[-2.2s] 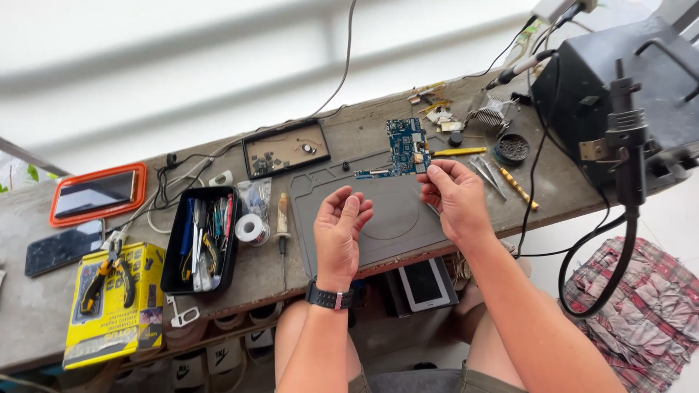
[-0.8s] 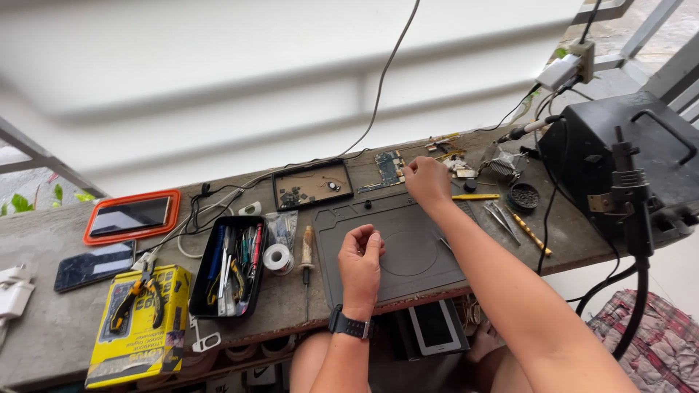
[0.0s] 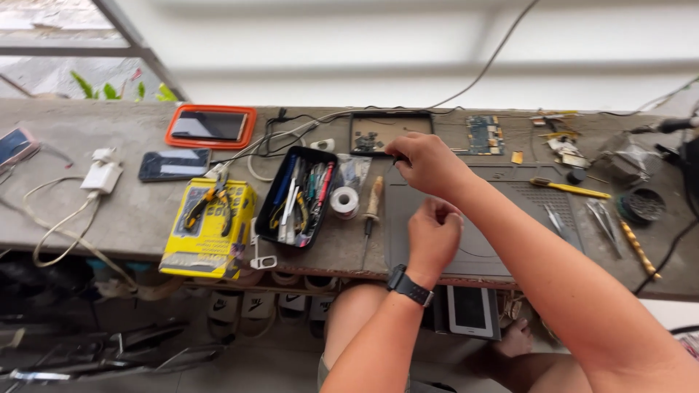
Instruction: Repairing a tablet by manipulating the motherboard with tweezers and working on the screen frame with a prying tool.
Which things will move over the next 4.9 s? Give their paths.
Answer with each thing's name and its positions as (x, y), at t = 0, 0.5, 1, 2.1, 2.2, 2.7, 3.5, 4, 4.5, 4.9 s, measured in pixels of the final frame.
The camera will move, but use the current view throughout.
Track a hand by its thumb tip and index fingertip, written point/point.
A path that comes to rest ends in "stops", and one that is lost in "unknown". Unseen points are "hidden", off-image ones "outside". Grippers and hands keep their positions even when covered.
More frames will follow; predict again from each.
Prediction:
small black component: (396, 159) (377, 171) (368, 167) stops
red tablet with white bezel: (470, 309) (470, 309) (470, 309) (466, 302) (469, 303) (480, 307) (534, 325) (503, 228) (456, 210) (467, 204)
left hand: (449, 217)/(452, 213) (445, 207)/(449, 214) (493, 228)/(487, 243) (542, 289)/(538, 295) (538, 285)/(535, 290) (546, 340)/(550, 331) (613, 365)/(681, 383) (530, 232)/(488, 215) (484, 217)/(412, 155) (471, 194)/(427, 151)
right hand: (396, 164)/(390, 155) (380, 162)/(378, 160) (507, 333)/(497, 332) (460, 324)/(490, 324) (459, 322)/(490, 325) (520, 326)/(513, 325) (600, 352)/(599, 337) (514, 222)/(530, 211) (539, 205)/(526, 191) (509, 228)/(503, 221)

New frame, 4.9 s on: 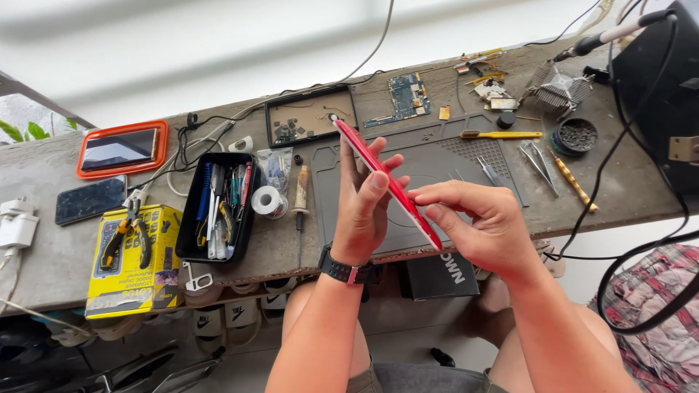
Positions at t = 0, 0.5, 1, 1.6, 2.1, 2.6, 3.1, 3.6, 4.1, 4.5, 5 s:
red tablet with white bezel: (387, 186) (360, 178) (361, 187) (354, 184) (347, 183) (347, 186) (344, 188) (350, 180) (371, 166) (393, 157) (396, 157)
left hand: (380, 177)/(344, 134) (345, 166)/(317, 147) (311, 165)/(363, 148) (301, 162)/(365, 133) (295, 171)/(362, 133) (301, 171)/(358, 143) (295, 175)/(341, 158) (340, 172)/(311, 144) (410, 196)/(334, 135) (433, 215)/(368, 126) (437, 230)/(382, 132)
right hand: (425, 206)/(416, 201) (422, 218)/(414, 218) (413, 211)/(408, 208) (410, 214)/(406, 208) (404, 226)/(398, 224) (398, 232)/(391, 229) (397, 217)/(389, 211) (388, 226)/(375, 206) (413, 224)/(395, 189) (434, 211)/(416, 179) (428, 219)/(413, 172)

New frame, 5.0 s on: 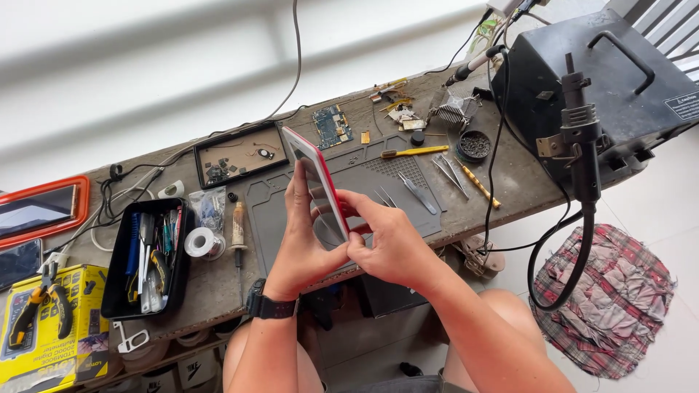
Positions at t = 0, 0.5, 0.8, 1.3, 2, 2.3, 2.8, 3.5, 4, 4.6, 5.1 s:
red tablet with white bezel: (318, 183) (318, 187) (317, 189) (317, 188) (312, 192) (303, 190) (292, 195) (283, 197) (310, 193) (295, 193) (288, 195)
left hand: (364, 245)/(300, 163) (364, 234)/(293, 165) (362, 234)/(293, 167) (355, 239)/(297, 165) (347, 249)/(294, 170) (345, 239)/(283, 173) (336, 242)/(258, 172) (293, 204)/(258, 172) (277, 184)/(287, 181) (258, 178)/(275, 175) (267, 187)/(277, 179)
right hand: (354, 236)/(333, 195) (361, 233)/(340, 193) (360, 232)/(335, 191) (353, 229)/(335, 194) (340, 230)/(327, 202) (342, 224)/(326, 177) (336, 229)/(314, 206) (299, 252)/(291, 251) (156, 274)/(137, 281) (179, 227)/(160, 246) (191, 225)/(163, 239)

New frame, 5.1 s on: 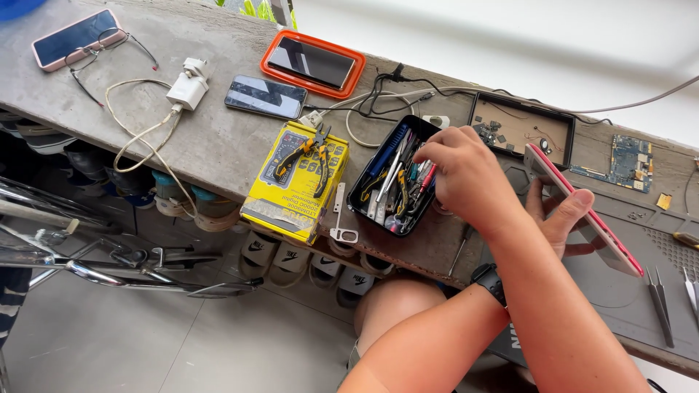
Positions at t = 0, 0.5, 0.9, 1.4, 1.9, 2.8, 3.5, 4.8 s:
red tablet with white bezel: (583, 211) (573, 201) (570, 200) (570, 200) (582, 200) (569, 167) (570, 198) (586, 226)
flat metal prying tool: hidden hidden hidden hidden hidden hidden (633, 229) outside
left hand: (584, 193)/(566, 183) (577, 174)/(541, 172) (570, 169)/(529, 169) (577, 172)/(529, 170) (568, 178)/(523, 173) (598, 180)/(546, 167) (579, 200)/(562, 184) (619, 231)/(546, 171)
right hand: (451, 168)/(416, 162) (431, 156)/(427, 161) (439, 145)/(433, 152) (427, 163)/(433, 158) (423, 172)/(422, 170) (431, 166)/(438, 169) (677, 256)/(657, 239) outside

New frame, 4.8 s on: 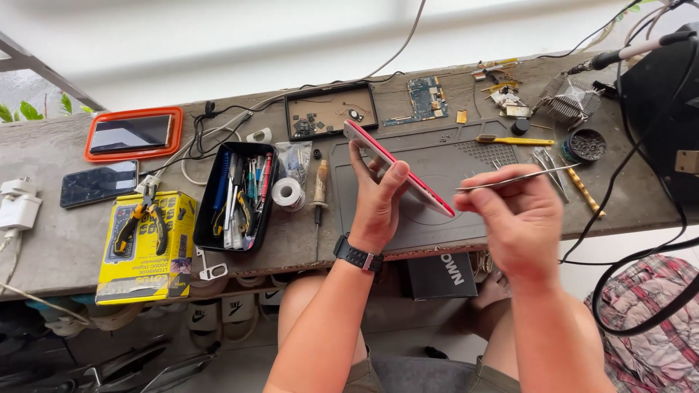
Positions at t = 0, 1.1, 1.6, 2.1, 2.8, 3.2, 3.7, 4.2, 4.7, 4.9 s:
flat metal prying tool: (518, 178) (481, 217) (479, 191) (485, 198) (477, 220) (477, 214) (481, 227) (490, 197) (477, 226) (473, 222)
left hand: (407, 164)/(358, 138) (437, 174)/(348, 142) (408, 162)/(323, 124) (418, 169)/(324, 122) (412, 163)/(337, 131) (422, 172)/(334, 129) (423, 173)/(340, 125) (427, 187)/(352, 124) (426, 174)/(336, 126) (423, 168)/(328, 131)
right hand: (478, 186)/(495, 180) (445, 196)/(456, 203) (438, 195)/(452, 195) (445, 200)/(461, 199) (435, 202)/(451, 208) (435, 199)/(451, 207) (435, 206)/(451, 212) (442, 209)/(463, 208) (436, 203)/(449, 212) (433, 197)/(445, 205)

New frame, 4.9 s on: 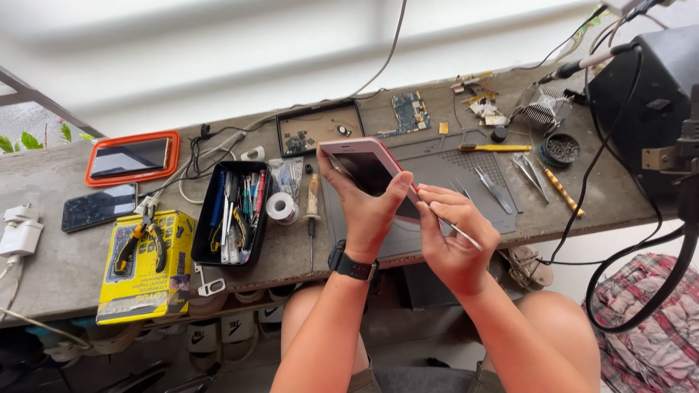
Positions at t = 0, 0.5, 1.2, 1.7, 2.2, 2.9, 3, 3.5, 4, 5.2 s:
red tablet with white bezel: (370, 179) (376, 182) (375, 178) (374, 176) (380, 183) (384, 185) (385, 183) (387, 186) (386, 183) (360, 178)
flat metal prying tool: (452, 225) (451, 227) (445, 227) (425, 249) (462, 245) (459, 209) (462, 220) (461, 218) (464, 212) (434, 192)
left hand: (406, 177)/(316, 146) (391, 175)/(335, 145) (405, 188)/(325, 138) (403, 204)/(342, 130) (397, 207)/(342, 133) (406, 211)/(348, 135) (411, 212)/(353, 134) (414, 212)/(352, 140) (417, 210)/(349, 142) (367, 197)/(310, 138)
right hand: (415, 203)/(426, 210) (409, 207)/(423, 212) (409, 208)/(420, 213) (400, 224)/(405, 227) (417, 229)/(432, 233) (415, 203)/(432, 204) (417, 208)/(433, 211) (421, 200)/(440, 210) (420, 199)/(435, 205) outside

